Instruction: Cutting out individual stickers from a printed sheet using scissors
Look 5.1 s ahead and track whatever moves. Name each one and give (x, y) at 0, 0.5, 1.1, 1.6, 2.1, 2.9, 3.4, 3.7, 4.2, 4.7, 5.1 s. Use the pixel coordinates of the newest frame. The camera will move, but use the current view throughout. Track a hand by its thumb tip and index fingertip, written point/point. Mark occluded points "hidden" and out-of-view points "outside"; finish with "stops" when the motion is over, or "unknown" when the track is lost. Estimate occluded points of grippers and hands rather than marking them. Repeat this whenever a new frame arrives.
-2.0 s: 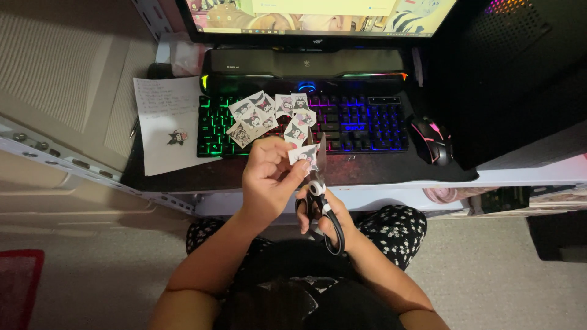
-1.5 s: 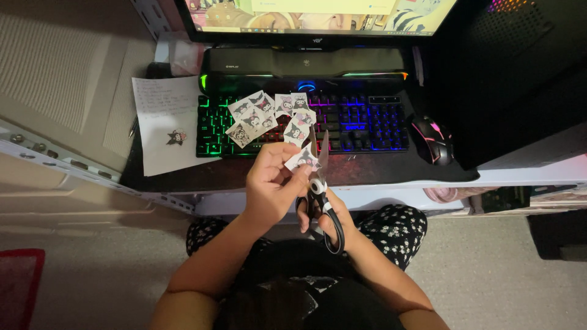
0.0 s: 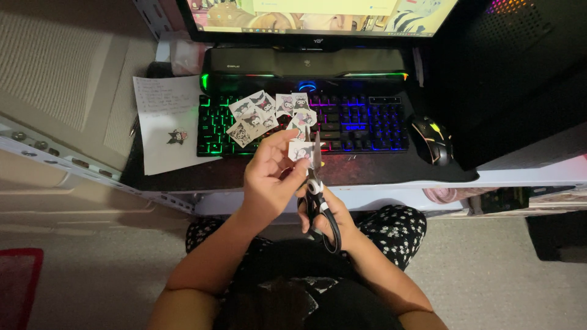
small cartoon sticker cutout: (303, 152) (303, 154) (302, 155) (305, 153) (308, 153) (307, 152) (307, 151) (311, 161) stops
left hand: (304, 162)/(293, 133) (305, 161)/(288, 121) (307, 164)/(295, 121) (305, 159)/(291, 119) (308, 162)/(295, 122) (306, 160)/(297, 125) (306, 160)/(300, 132) (313, 167)/(306, 139) (316, 172)/(316, 156) (315, 171)/(313, 153) (313, 171)/(311, 152)
right hand: (319, 223)/(298, 196) (320, 223)/(297, 196) (320, 223)/(296, 197) (320, 224)/(299, 198) (322, 227)/(299, 196) (319, 222)/(299, 195) (320, 224)/(299, 195) (330, 229)/(298, 195) (332, 227)/(300, 195) (326, 227)/(300, 186) (326, 226)/(300, 185)

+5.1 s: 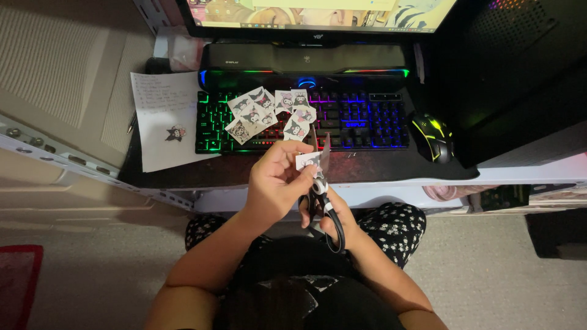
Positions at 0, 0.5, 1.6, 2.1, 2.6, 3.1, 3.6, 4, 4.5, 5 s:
small cartoon sticker cutout: (310, 161) (310, 161) (310, 166) (313, 170) (322, 172) (323, 172) (320, 173) (319, 174) (319, 172) (312, 168)
left hand: (313, 169)/(311, 150) (315, 169)/(312, 151) (313, 175)/(299, 157) (309, 166)/(307, 159) (315, 167)/(315, 161) (314, 169)/(312, 164) (313, 170)/(306, 169) (314, 170)/(306, 168) (313, 169)/(306, 166) (306, 160)/(302, 150)
right hand: (326, 225)/(300, 183) (324, 224)/(300, 182) (330, 230)/(302, 197) (330, 228)/(302, 194) (334, 227)/(303, 194) (336, 223)/(301, 195) (329, 221)/(301, 190) (327, 220)/(300, 185) (324, 219)/(297, 190) (324, 225)/(299, 195)

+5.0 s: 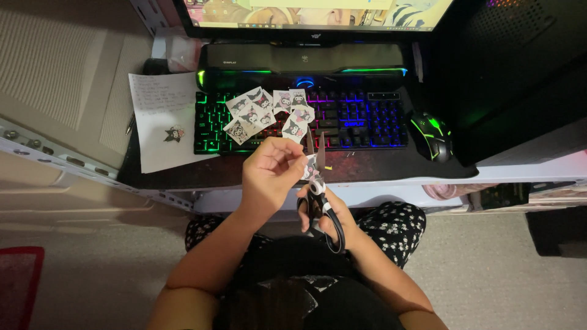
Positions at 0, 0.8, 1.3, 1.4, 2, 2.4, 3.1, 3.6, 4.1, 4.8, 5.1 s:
left hand: (304, 160)/(300, 150) (303, 159)/(299, 149) (302, 159)/(298, 149) (302, 159)/(298, 149) (303, 160)/(299, 150) (308, 162)/(304, 151) (308, 162)/(307, 152) (310, 165)/(314, 157) stops
right hand: (322, 224)/(298, 195) (320, 221)/(299, 192) (319, 218)/(298, 190) (320, 218)/(298, 191) (321, 217)/(298, 190) (321, 218)/(299, 189) (322, 217)/(300, 189) (323, 217)/(300, 187) (322, 216)/(299, 188) (321, 214)/(300, 180) (321, 212)/(300, 185)

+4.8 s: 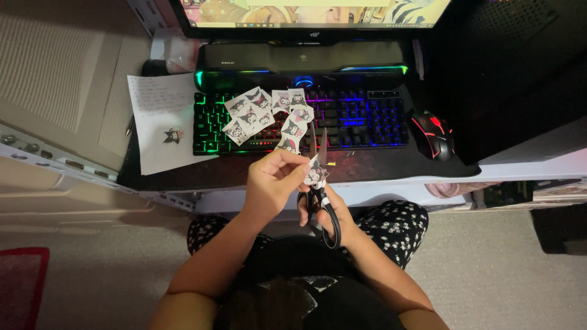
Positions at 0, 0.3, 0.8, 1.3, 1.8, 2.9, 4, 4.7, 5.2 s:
black and white scissors: (317, 184) (317, 183) (317, 182) (317, 180) (314, 172) (318, 186) (321, 185) (322, 190) (320, 190)
small cartoon sticker cutout: (316, 173) (317, 173) (316, 171) (309, 168) (302, 157) (306, 165) (313, 173) (313, 183) (313, 185)
left hand: (306, 169)/(308, 159) (308, 168)/(309, 160) (307, 167)/(308, 159) (301, 163)/(303, 153) (292, 143)/(296, 137) (303, 157)/(298, 146) (311, 171)/(307, 167) (313, 180)/(316, 166) (311, 178)/(315, 171)
right hand: (320, 215)/(298, 181) (319, 213)/(299, 186) (320, 213)/(301, 188) (318, 210)/(299, 186) (314, 195)/(299, 183) (322, 222)/(299, 186) (325, 222)/(302, 190) (324, 227)/(301, 186) (320, 228)/(300, 187)

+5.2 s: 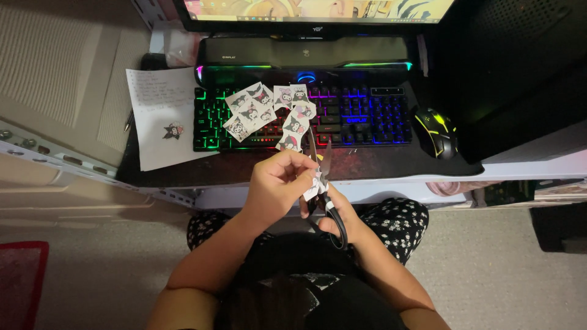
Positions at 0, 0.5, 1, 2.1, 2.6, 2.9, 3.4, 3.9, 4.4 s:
black and white scissors: (322, 187) (322, 185) (357, 159) (326, 196) stops
small cartoon sticker cutout: (315, 182) (314, 182) (310, 175) (315, 155) (319, 164) stops
left hand: (313, 175)/(317, 168) (312, 172)/(314, 161) (317, 165)/(317, 145) (321, 157)/(310, 148) (323, 165)/(311, 153) (322, 163)/(312, 154) (316, 162)/(316, 151) stops
right hand: (321, 226)/(302, 184) (321, 225)/(303, 189) (329, 188)/(330, 160) (331, 246)/(304, 199) (337, 248)/(312, 200) stops

